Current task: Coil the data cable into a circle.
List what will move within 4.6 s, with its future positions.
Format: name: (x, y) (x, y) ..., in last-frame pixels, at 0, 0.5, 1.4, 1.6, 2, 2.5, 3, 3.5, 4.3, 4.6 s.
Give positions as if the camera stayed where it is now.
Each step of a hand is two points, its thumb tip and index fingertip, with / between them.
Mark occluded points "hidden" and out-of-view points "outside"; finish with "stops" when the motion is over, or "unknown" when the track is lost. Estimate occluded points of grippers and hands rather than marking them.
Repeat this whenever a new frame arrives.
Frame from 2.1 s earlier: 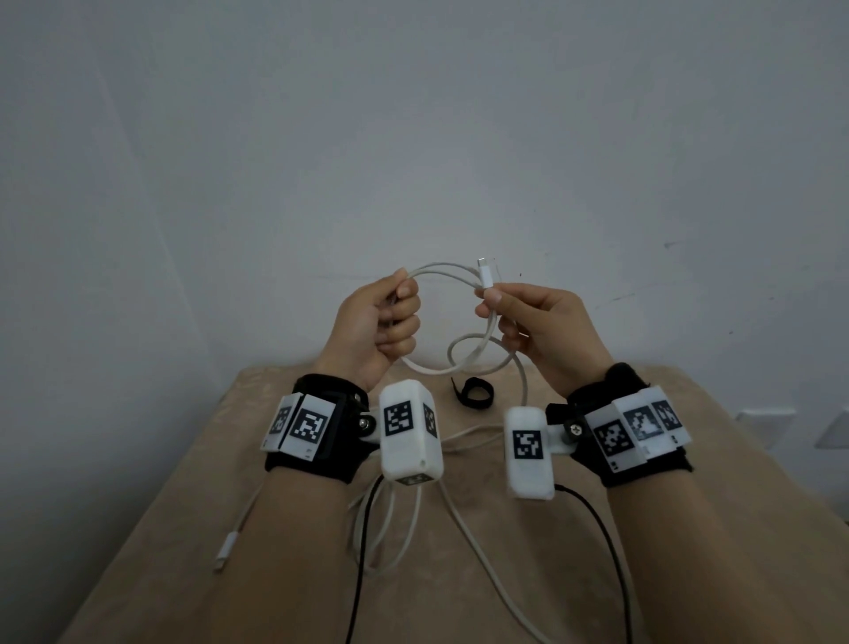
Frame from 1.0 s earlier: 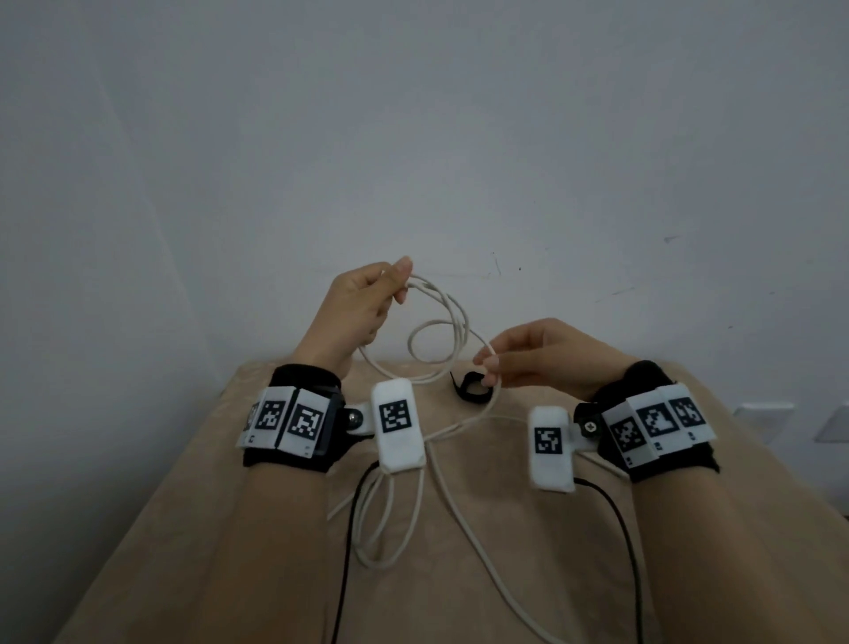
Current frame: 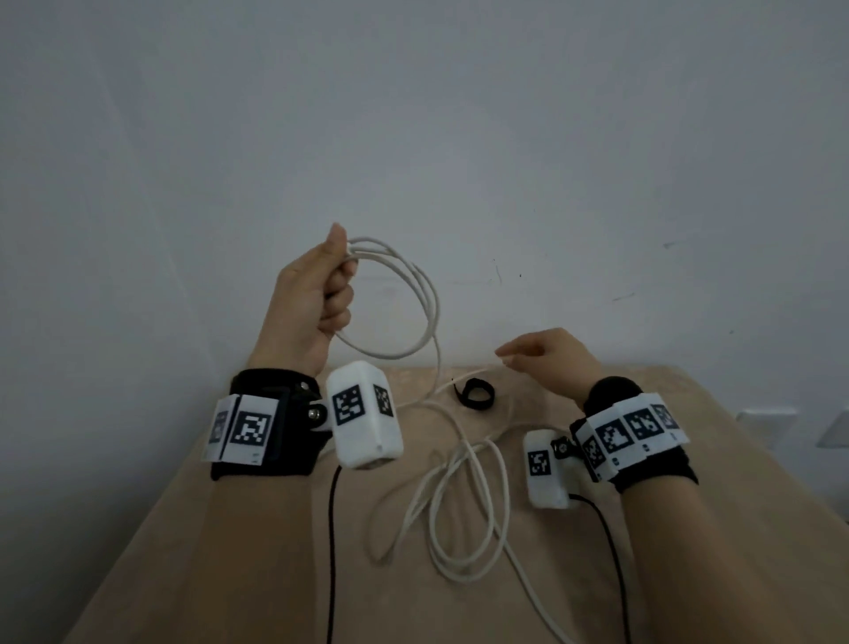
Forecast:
white data cable: (418, 352) (439, 349) (452, 356) (455, 360) (455, 393) (450, 366) (445, 352) (447, 386) (458, 355) (458, 354)
left hand: (338, 226)/(348, 263) (374, 235)/(383, 274) (401, 259)/(412, 294) (408, 267)/(398, 302) (440, 288)/(456, 335) (410, 253)/(391, 289) (398, 251)/(389, 287) (433, 267)/(439, 328) (419, 243)/(402, 287) (408, 239)/(385, 281)
right hand: (503, 355)/(493, 355) (488, 273)/(442, 313) (482, 275)/(462, 297) (488, 273)/(470, 299) (466, 301)/(469, 334) (482, 270)/(453, 311) (483, 267)/(480, 294) (461, 299)/(472, 326) (500, 250)/(465, 293) (500, 258)/(482, 281)

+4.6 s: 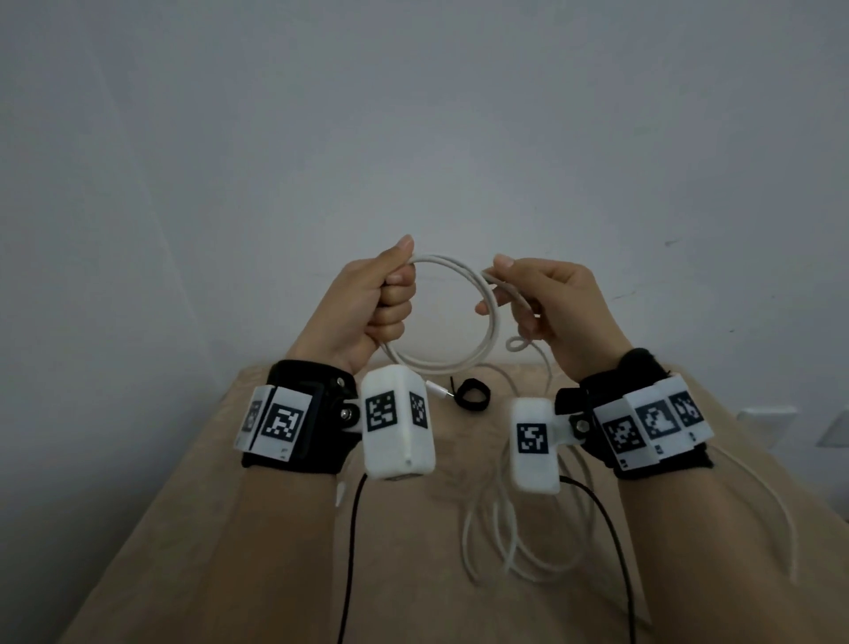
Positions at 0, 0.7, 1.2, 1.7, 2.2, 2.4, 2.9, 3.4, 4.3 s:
white data cable: (458, 352) (451, 345) (440, 373) (445, 372) (436, 342) (439, 340) (433, 337) (435, 333) (436, 349)
left hand: (408, 236)/(385, 278) (394, 238)/(384, 279) (426, 265)/(419, 307) (434, 263)/(407, 306) (390, 236)/(369, 279) (392, 231)/(378, 275) (376, 235)/(373, 281) (377, 239)/(381, 283) (399, 268)/(414, 297)
right hand: (501, 255)/(483, 279) (472, 269)/(451, 280) (455, 294)/(438, 310) (459, 280)/(444, 314) (485, 263)/(441, 288) (517, 246)/(440, 267) (501, 267)/(427, 262) (474, 291)/(443, 272) (474, 302)/(447, 294)

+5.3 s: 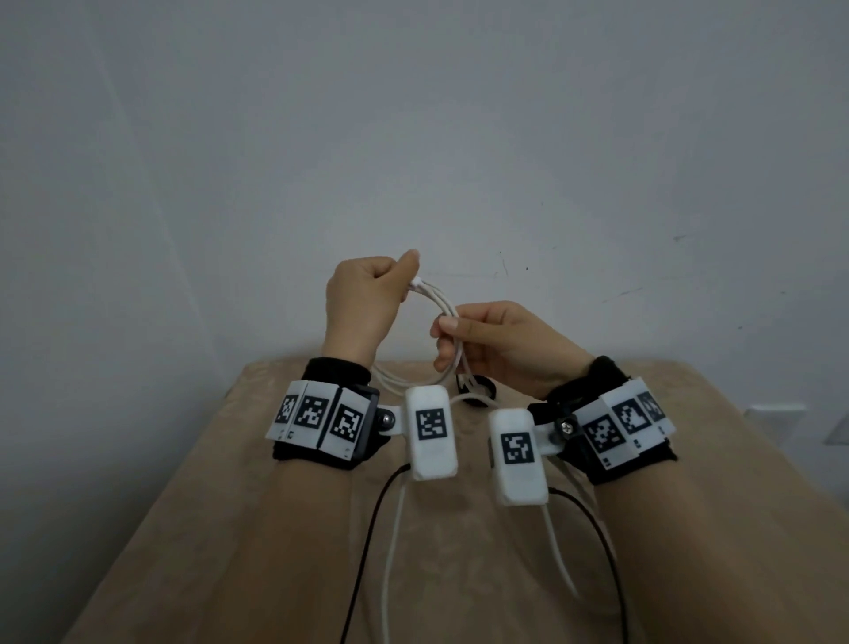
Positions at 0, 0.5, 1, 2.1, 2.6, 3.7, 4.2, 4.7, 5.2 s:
white data cable: (435, 359) (446, 380) (423, 352) (451, 314) (453, 332) (422, 325) (419, 330) (420, 325) (434, 324)
left hand: (413, 248)/(411, 294) (463, 306)/(432, 352) (361, 265)/(361, 315) (290, 278)/(305, 305) (314, 264)/(323, 295) (351, 258)/(362, 294) (352, 269)/(357, 292) (363, 270)/(358, 294) (389, 284)/(377, 298)
right hand: (443, 320)/(431, 335) (427, 358)/(423, 375) (481, 301)/(462, 321) (600, 280)/(595, 280) (568, 314)/(555, 315) (496, 270)/(498, 304) (449, 304)/(424, 311) (447, 287)/(423, 315) (468, 276)/(456, 296)

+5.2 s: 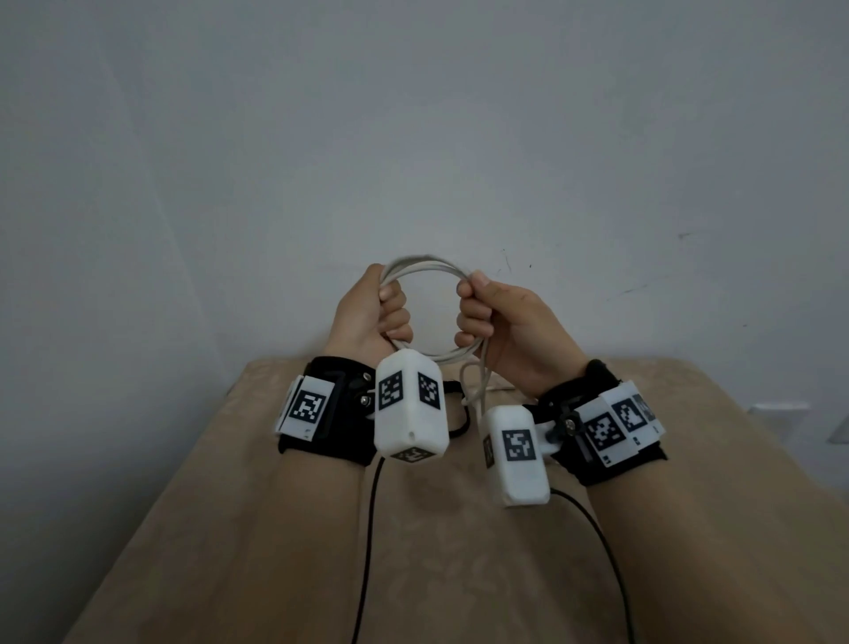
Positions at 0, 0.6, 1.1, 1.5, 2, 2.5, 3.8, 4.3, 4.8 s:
white data cable: (438, 321) (455, 312) (461, 308) (455, 343) (458, 373) (456, 349) (463, 347) (464, 341) (465, 329)
left hand: (392, 281)/(380, 295) (409, 243)/(418, 275) (408, 246)/(452, 253) (413, 246)/(445, 294) (475, 274)/(453, 332) (416, 308)/(416, 304) (465, 326)/(462, 299) (393, 247)/(446, 299) (407, 265)/(429, 276)
right hand: (472, 273)/(460, 293) (505, 263)/(485, 275) (509, 262)/(486, 271) (476, 287)/(455, 311) (457, 307)/(443, 335) (484, 287)/(461, 311) (488, 276)/(472, 308) (498, 275)/(485, 299) (508, 262)/(499, 280)

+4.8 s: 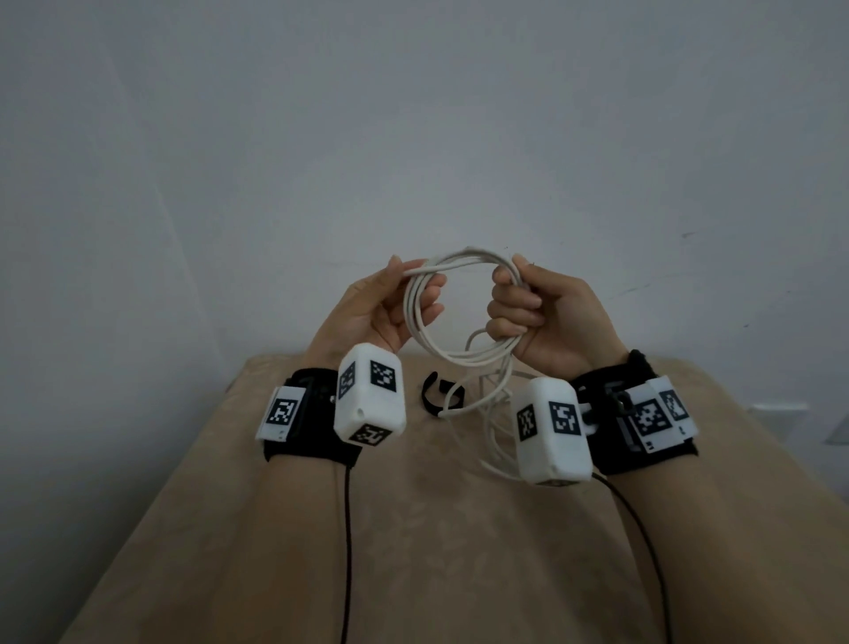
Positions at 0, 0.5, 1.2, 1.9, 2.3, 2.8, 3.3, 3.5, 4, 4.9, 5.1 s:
white data cable: (468, 327) (477, 335) (488, 335) (479, 331) (478, 357) (465, 350) (409, 303) (406, 300) (421, 301) (385, 281) (392, 283)
left hand: (411, 261)/(432, 272) (430, 296)/(442, 284) (447, 321)/(456, 314) (406, 298)/(465, 295) (458, 309)/(466, 328) (425, 255)/(409, 291) (312, 215)/(321, 256) (303, 212)/(314, 255) (338, 216)/(348, 258) (281, 229)/(298, 267) (294, 228)/(306, 267)
right hand: (512, 259)/(503, 277) (516, 260)/(508, 279) (523, 260)/(505, 281) (518, 266)/(503, 289) (487, 279)/(478, 319) (485, 280)/(473, 284) (549, 362)/(522, 365) (544, 328)/(531, 327) (470, 351)/(471, 352) (526, 288)/(552, 285) (546, 269)/(544, 279)

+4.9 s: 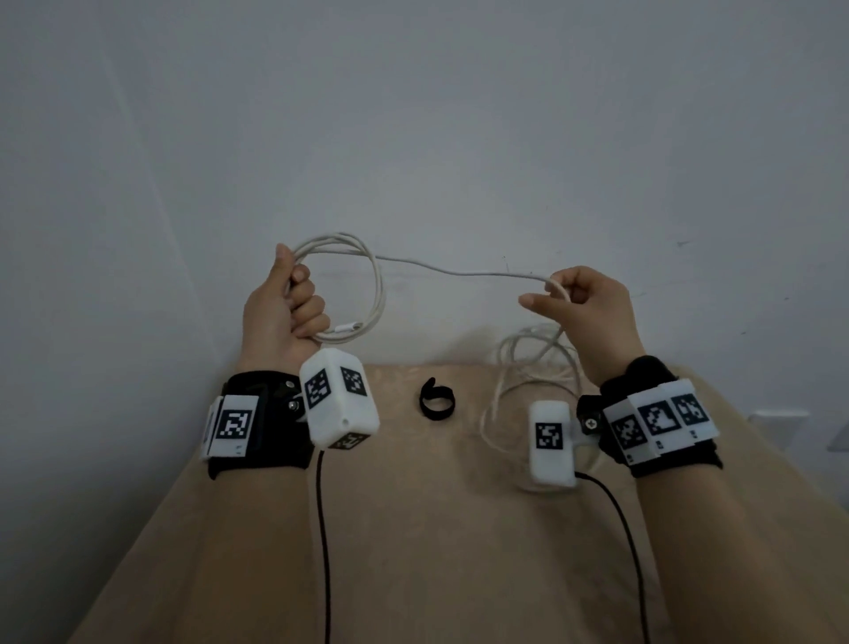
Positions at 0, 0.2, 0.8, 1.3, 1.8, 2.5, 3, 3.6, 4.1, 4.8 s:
white data cable: (385, 292) (391, 294) (444, 318) (447, 316) (451, 349) (455, 358) (443, 329) (435, 299) (423, 298) (419, 297)
left hand: (282, 242)/(299, 279) (294, 241)/(307, 279) (398, 245)/(395, 286) (404, 245)/(406, 286) (432, 276)/(454, 309) (447, 281)/(428, 324) (400, 253)/(383, 296) (361, 232)/(364, 277) (361, 245)/(377, 279) (350, 255)/(367, 276)
right hand: (523, 298)/(549, 294) (543, 279)/(542, 289) (481, 269)/(457, 298) (475, 276)/(464, 278) (464, 293)/(442, 308) (461, 290)/(450, 307) (493, 284)/(489, 321) (486, 278)/(478, 284) (414, 345)/(424, 372) (434, 378)/(430, 388)

